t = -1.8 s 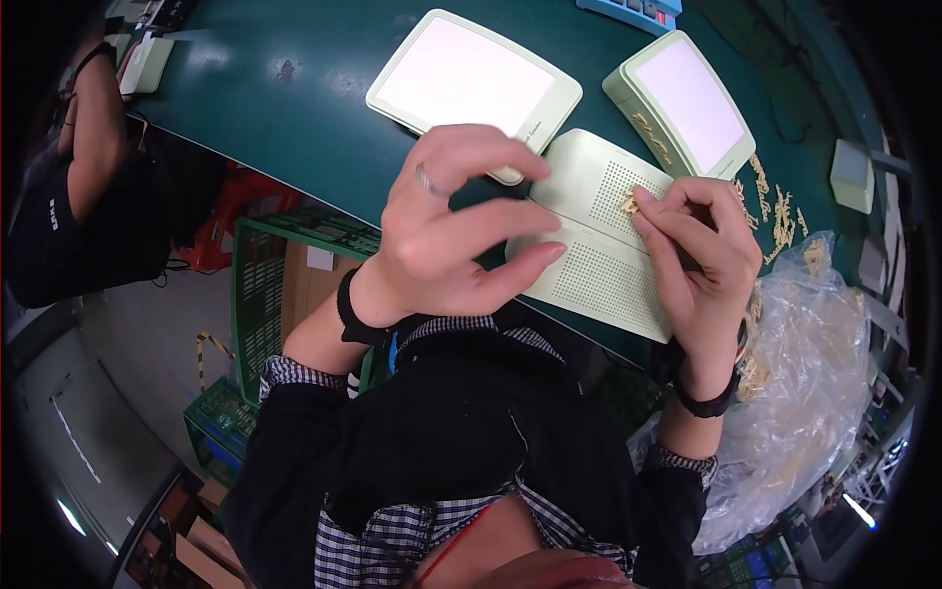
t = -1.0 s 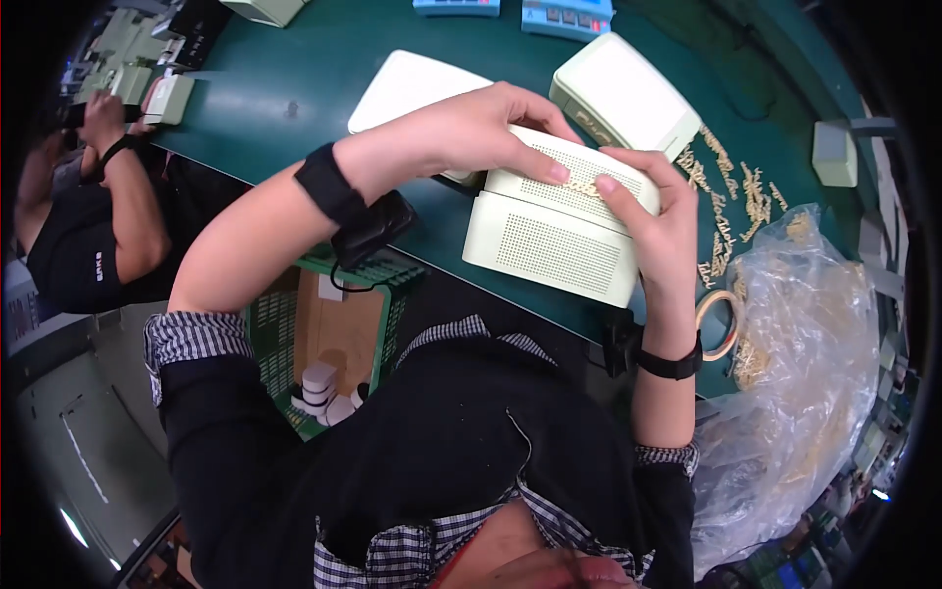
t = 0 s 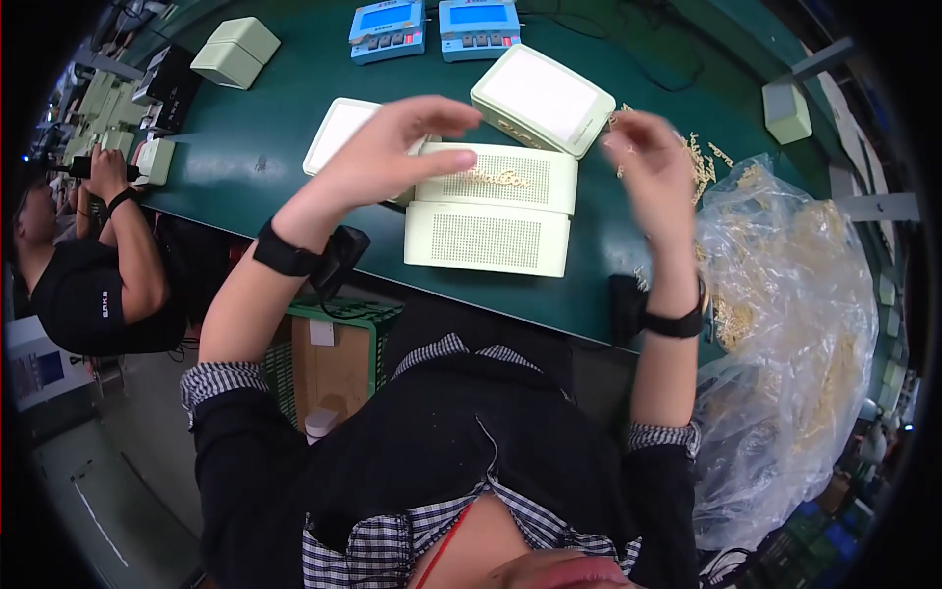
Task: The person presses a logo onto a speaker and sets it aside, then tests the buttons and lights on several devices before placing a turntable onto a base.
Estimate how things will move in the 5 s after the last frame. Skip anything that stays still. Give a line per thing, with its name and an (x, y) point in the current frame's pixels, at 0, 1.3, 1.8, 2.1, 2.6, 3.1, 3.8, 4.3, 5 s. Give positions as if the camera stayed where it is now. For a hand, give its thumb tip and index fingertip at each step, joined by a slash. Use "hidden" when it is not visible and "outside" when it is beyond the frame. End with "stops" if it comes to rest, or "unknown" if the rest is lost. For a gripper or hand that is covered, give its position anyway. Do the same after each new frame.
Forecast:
pale green speaker with light panel: (496, 177) (496, 177) (496, 177) (496, 177) (496, 177) (494, 170) (499, 169) (500, 176) (517, 187)
pale green speaker with light panel: (487, 239) (487, 239) (487, 239) (487, 239) (483, 224) (500, 232) (502, 229) (497, 236) (522, 300)
gold script logo: hidden (599, 182) (480, 221) (483, 227) (483, 227) (496, 237) (498, 235) (498, 240) (511, 347)
left hand: (470, 156)/(478, 120) (404, 215)/(405, 168) (410, 209)/(417, 162) (412, 209)/(418, 160) (460, 216)/(429, 118) (480, 233)/(424, 125) (485, 239)/(441, 131) (477, 240)/(440, 139) (462, 207)/(496, 148)
right hand: (599, 143)/(609, 117) (629, 195)/(620, 173) (517, 234)/(491, 220) (522, 243)/(494, 229) (524, 252)/(499, 226) (503, 225)/(555, 143) (509, 236)/(554, 152) (510, 230)/(555, 151) (529, 360)/(553, 336)

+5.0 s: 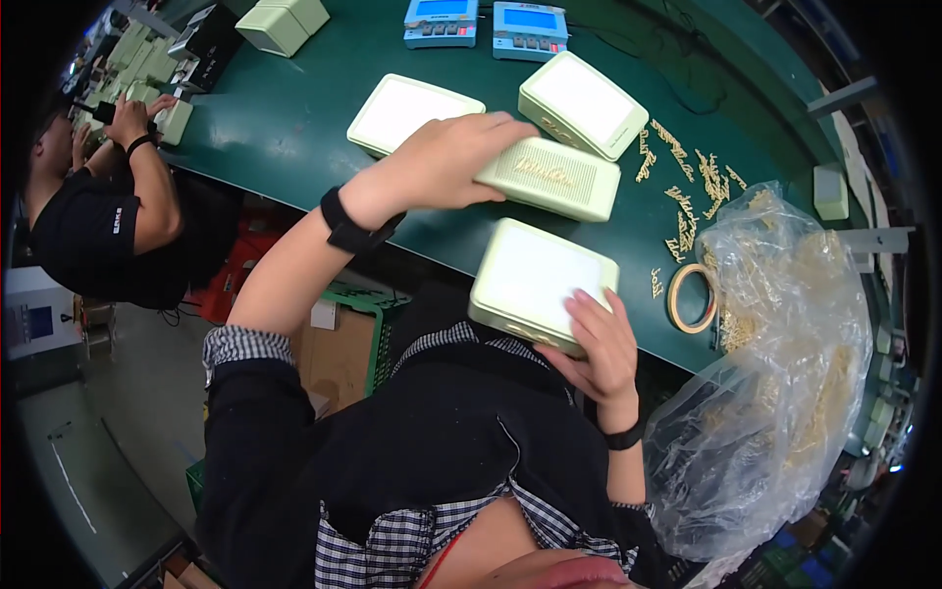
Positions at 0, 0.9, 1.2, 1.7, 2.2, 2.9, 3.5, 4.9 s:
pale green speaker with light panel: (409, 115) (409, 115) (409, 115) (409, 115) (409, 115) (409, 115) (386, 101) (608, 239)
pale green speaker with light panel: (551, 177) (490, 204) (491, 201) (492, 196) (490, 195) (480, 197) stops
pale green speaker with light panel: (542, 287) (583, 307) (582, 306) (582, 297) (587, 279) (593, 254) (590, 240) (590, 240)
left hand: (497, 187)/(537, 135) (441, 222)/(513, 154) (440, 223)/(514, 156) (436, 213)/(518, 154) (439, 216)/(519, 154) (426, 203)/(500, 114) (374, 133)/(401, 68) (563, 190)/(662, 80)
right hand: (542, 350)/(573, 321) (592, 360)/(600, 259) (592, 355)/(593, 254) (593, 350)/(601, 244) unknown

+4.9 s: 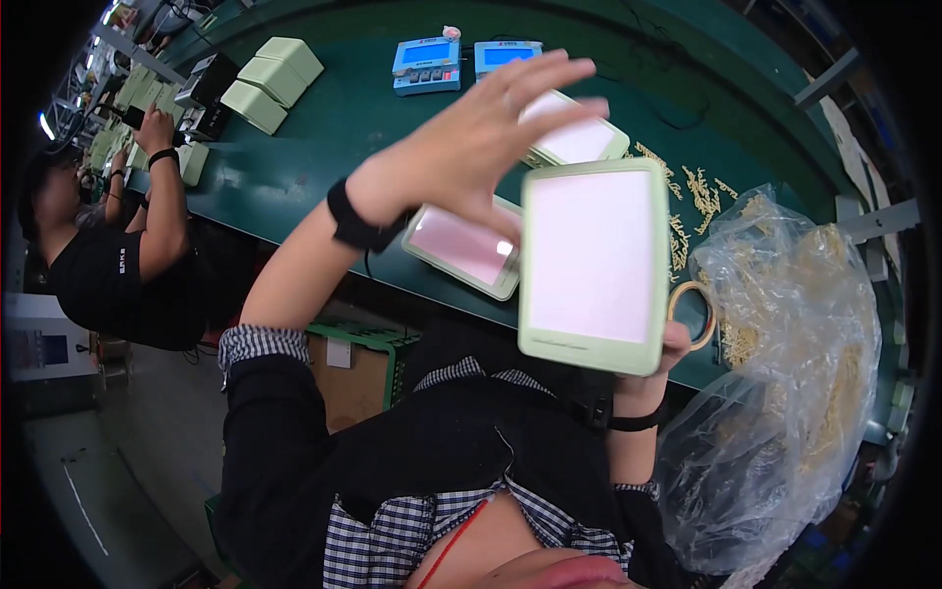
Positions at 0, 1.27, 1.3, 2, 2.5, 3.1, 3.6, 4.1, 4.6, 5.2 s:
pale green speaker with light panel: (592, 265) (657, 287) (659, 289) (681, 299) (669, 292) (676, 290) (675, 288) (675, 286) (677, 291) (763, 146)
pale green speaker with light panel: (574, 133) (358, 184) (354, 185) (364, 193) (367, 190) (367, 190) (367, 189) (368, 191) (368, 191) (350, 196)
left hand: (539, 225)/(610, 107) (334, 195)/(365, 134) (330, 194)/(367, 139) (373, 229)/(334, 150) (375, 225)/(335, 152) (373, 237)/(343, 158) (375, 238)/(347, 160) (373, 240)/(347, 160) (382, 219)/(344, 154) (350, 210)/(322, 156)
right hand: (658, 333)/(614, 251) (695, 338)/(655, 268) (697, 338)/(656, 268) (719, 308)/(675, 240) (710, 304)/(662, 240) (725, 311)/(668, 238) (707, 303)/(668, 238) (719, 304)/(685, 241) (720, 323)/(693, 255) (796, 148)/(771, 132)

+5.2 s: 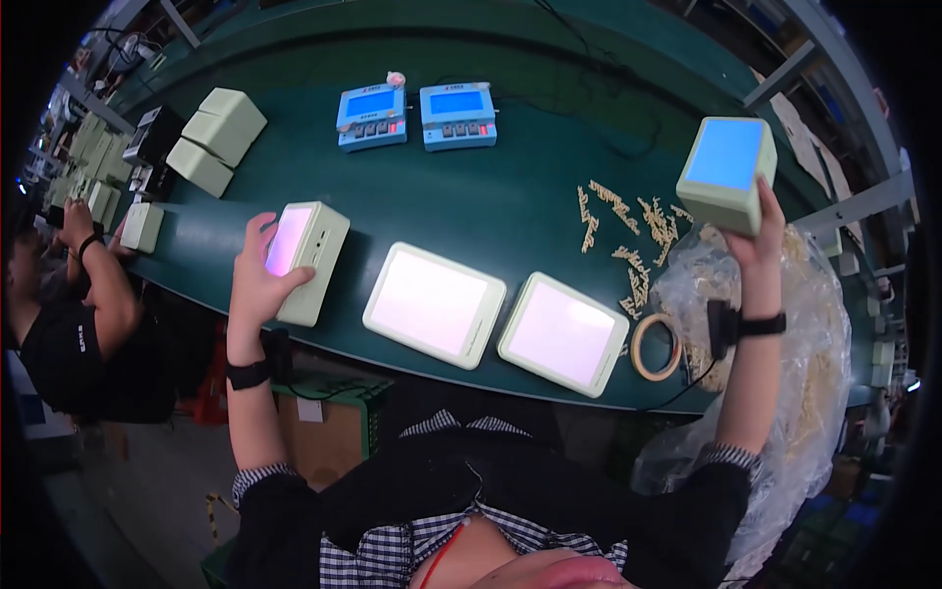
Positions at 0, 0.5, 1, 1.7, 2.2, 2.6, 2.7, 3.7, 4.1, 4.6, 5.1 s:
pale green speaker with light panel: (727, 172) (691, 119) (748, 159) stops
pale green speaker with light panel: (305, 261) (298, 265) (285, 233) (423, 253) (509, 188) (702, 110) (703, 116) (720, 148) stops
pale green speaker with light panel: (199, 166) (199, 166) (199, 166) (199, 166) (199, 166) (199, 166) (199, 166) (222, 179) (327, 225) (449, 227) (449, 227)
pale green speaker with light panel: (215, 137) (215, 137) (215, 137) (215, 137) (215, 137) (215, 137) (215, 137) (204, 173) (293, 179) (421, 175) (421, 175)
gold script logo: hidden hidden hidden hidden hidden hidden hidden (589, 208) (580, 211) (486, 172) (416, 168)
left hand: (306, 273)/(273, 215) (294, 287)/(267, 227) (260, 228)/(306, 186) (458, 176)/(475, 160) (479, 178)/(479, 157) (239, 135)/(187, 133) (223, 131)/(175, 130) (214, 191)/(193, 159) (302, 258)/(310, 175) (426, 221)/(440, 117) (363, 202)/(358, 133)
right hand: (762, 174)/(735, 158) (694, 108)/(714, 114) (530, 260)/(537, 127) (505, 285)/(472, 232) (530, 265)/(529, 212) (702, 118)/(728, 105) (703, 125)/(726, 112) (591, 231)/(595, 203) (576, 215)/(577, 199) (506, 177)/(491, 166) (437, 173)/(420, 164)

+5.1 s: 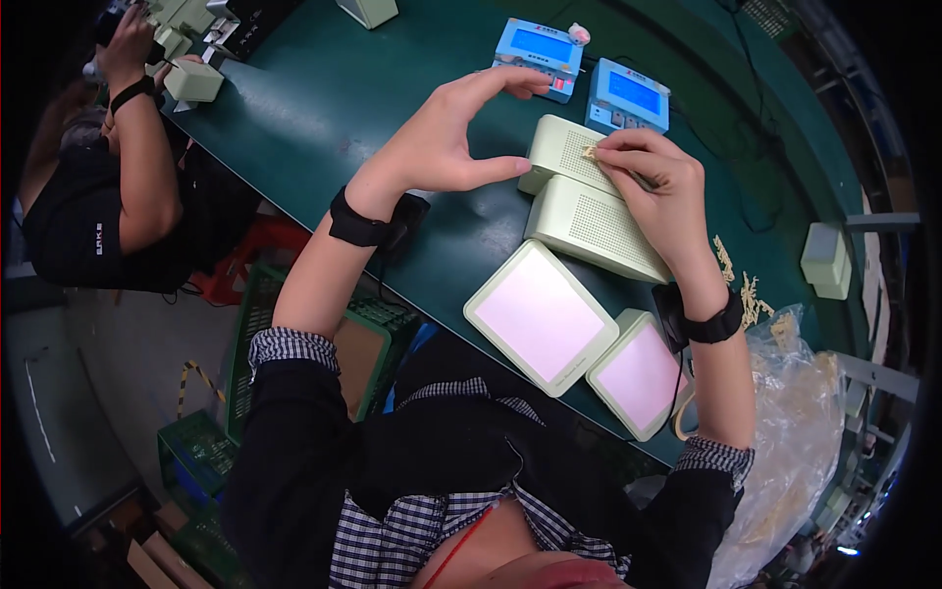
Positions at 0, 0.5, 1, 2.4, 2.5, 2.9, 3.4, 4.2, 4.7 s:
pale green speaker with light panel: (577, 158) (577, 158) (599, 160) (610, 173) stops
gold script logo: (593, 153) (591, 153) (605, 157) (608, 169) stops
gold script logo: hidden hidden hidden (690, 241) (690, 241) (683, 239) (715, 275) (601, 218) (600, 227)
left hand: (521, 162)/(547, 80) (572, 149)/(584, 88) (596, 152)/(596, 126) (560, 120)/(546, 82) (552, 120)/(544, 80) (526, 171)/(528, 129) (616, 249)/(635, 199) (583, 202)/(592, 192) (560, 184)/(566, 159)
right hand: (608, 167)/(596, 148) (613, 172)/(602, 152) (620, 157)/(611, 142) (700, 248)/(709, 239) (694, 253)/(707, 254) (691, 248)/(694, 241) (685, 258)/(692, 241) (614, 234)/(607, 221) (624, 241)/(611, 230)

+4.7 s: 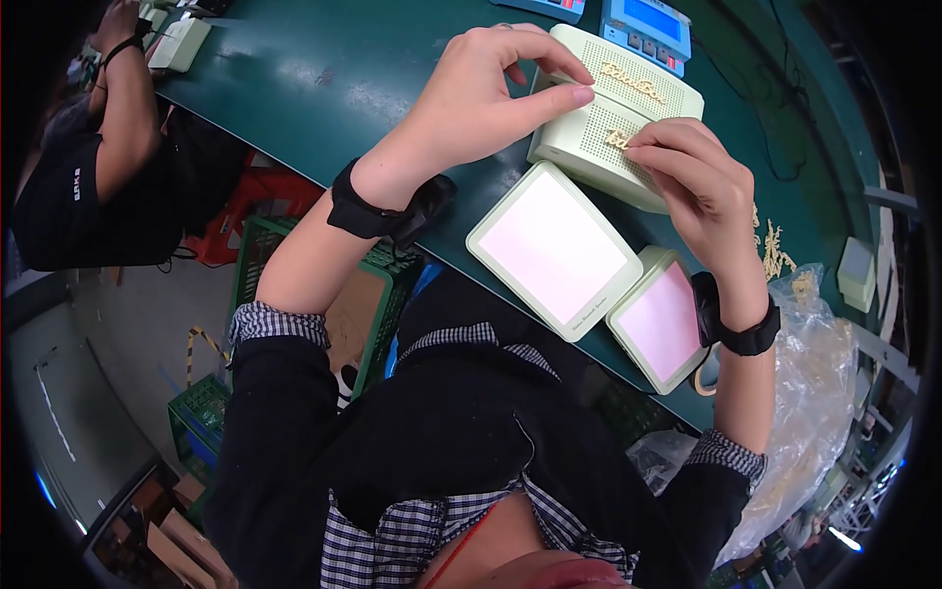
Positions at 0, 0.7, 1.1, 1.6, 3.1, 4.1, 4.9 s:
pale green speaker with light panel: (606, 152) (621, 157) (620, 152) (615, 149) (477, 89) stops
pale green speaker with light panel: (627, 81) (630, 83) (632, 81) (633, 85) (686, 160) (680, 170) (678, 171)
left hand: (577, 96)/(583, 71) (624, 121)/(560, 15) (619, 139)/(566, 28) (618, 139)/(563, 27) (442, 121)/(469, 66) (437, 126)/(485, 46) (434, 125)/(486, 48)
right hand: (650, 165)/(636, 151) (668, 125)/(706, 75) (640, 138)/(682, 79) (650, 143)/(684, 87) (694, 219)/(711, 154) (677, 216)/(706, 128) (677, 215)/(703, 128)

